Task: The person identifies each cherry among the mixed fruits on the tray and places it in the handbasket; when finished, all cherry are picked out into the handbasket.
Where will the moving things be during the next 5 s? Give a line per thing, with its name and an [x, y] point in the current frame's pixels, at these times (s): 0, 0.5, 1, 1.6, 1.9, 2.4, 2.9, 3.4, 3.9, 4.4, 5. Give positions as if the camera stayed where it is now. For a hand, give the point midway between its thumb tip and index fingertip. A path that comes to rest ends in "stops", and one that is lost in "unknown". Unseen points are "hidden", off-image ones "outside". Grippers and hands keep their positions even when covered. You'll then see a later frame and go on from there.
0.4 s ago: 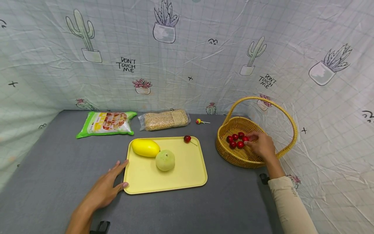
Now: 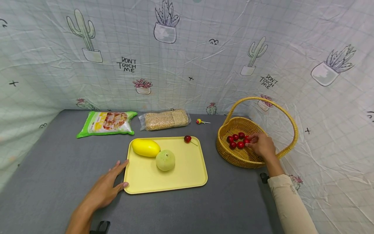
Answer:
right hand: [247, 142] [245, 142] [246, 141] [241, 133] [236, 132] [226, 134] [216, 137] [204, 140] [194, 141] [189, 141] [186, 139]

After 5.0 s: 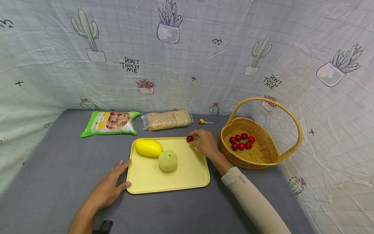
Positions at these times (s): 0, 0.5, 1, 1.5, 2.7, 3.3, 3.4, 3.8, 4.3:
dark red cherry: [190, 139] [190, 141] [191, 142] [195, 140] [211, 136] [219, 135] [221, 135] [228, 135] [232, 136]
right hand: [188, 139] [187, 142] [189, 143] [192, 142] [208, 137] [217, 135] [219, 135] [225, 136] [231, 136]

